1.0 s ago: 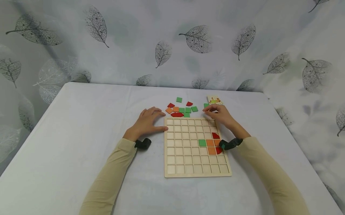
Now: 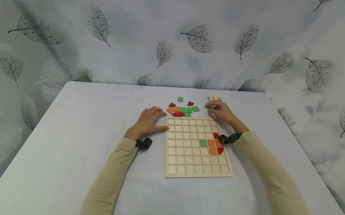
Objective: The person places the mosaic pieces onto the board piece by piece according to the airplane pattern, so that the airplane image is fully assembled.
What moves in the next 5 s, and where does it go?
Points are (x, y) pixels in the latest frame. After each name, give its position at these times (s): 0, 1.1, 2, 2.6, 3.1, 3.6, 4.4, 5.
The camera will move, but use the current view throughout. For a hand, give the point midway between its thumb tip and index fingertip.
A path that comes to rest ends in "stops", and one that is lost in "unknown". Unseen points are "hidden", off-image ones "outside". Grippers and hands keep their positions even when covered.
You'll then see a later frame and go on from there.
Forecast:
green square tile: (209, 107) (210, 112) (210, 115) (208, 120) (208, 124) (205, 131) (206, 141) (207, 149)
right hand: (209, 107) (211, 113) (211, 115) (210, 120) (210, 125) (207, 131) (207, 143) (209, 151)

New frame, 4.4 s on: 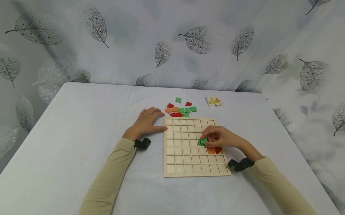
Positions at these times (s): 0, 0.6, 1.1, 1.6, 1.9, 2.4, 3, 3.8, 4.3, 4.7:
green square tile: (204, 141) (204, 148) (203, 151) stops
right hand: (205, 142) (207, 150) (206, 152) (205, 151) (204, 150) (201, 145) (200, 137) (199, 126) (198, 118) (198, 112)

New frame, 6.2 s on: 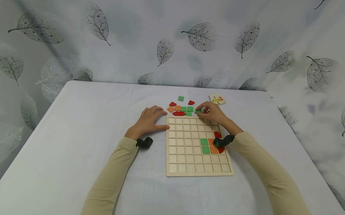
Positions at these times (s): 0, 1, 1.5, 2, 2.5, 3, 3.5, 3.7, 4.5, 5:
green square tile: (198, 112) (199, 120) (199, 124) (199, 130) (198, 138) (197, 142) stops
right hand: (199, 112) (200, 120) (200, 125) (200, 131) (199, 140) (197, 144) (197, 143) (198, 140) (195, 129) (194, 125)

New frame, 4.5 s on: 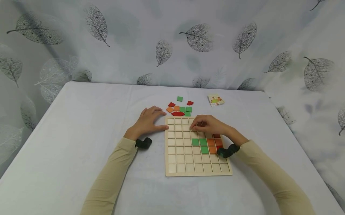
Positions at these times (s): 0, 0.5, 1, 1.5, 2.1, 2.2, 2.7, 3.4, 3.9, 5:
green square tile: (188, 114) (188, 114) (188, 114) (188, 114) (188, 114) (187, 114) (189, 114) (191, 114) (193, 118) (194, 128)
right hand: (194, 129) (192, 125) (191, 117) (189, 115) (189, 114) (189, 114) (191, 112) (194, 111) (196, 114) (197, 125)

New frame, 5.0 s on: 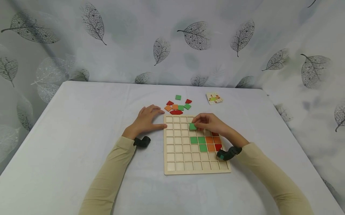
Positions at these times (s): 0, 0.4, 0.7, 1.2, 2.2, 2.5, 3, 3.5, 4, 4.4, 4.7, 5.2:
green square tile: (192, 127) (193, 131) (193, 135) (194, 142) (195, 148) stops
right hand: (195, 124) (196, 128) (196, 132) (198, 139) (197, 147) (197, 148) (195, 145) (193, 138) (193, 132) (192, 127) (191, 123) (191, 117)

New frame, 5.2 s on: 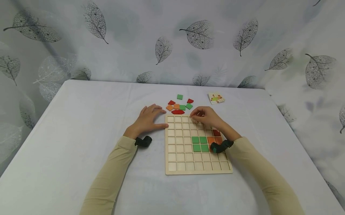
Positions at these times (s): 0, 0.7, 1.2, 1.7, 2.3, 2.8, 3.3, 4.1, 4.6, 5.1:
green square tile: (189, 106) (189, 106) (189, 106) (189, 106) (189, 107) (190, 109) (190, 112) (189, 119) (190, 124) (189, 129)
right hand: (193, 117) (194, 108) (191, 107) (191, 107) (192, 108) (192, 109) (193, 112) (192, 119) (193, 125) (192, 130)

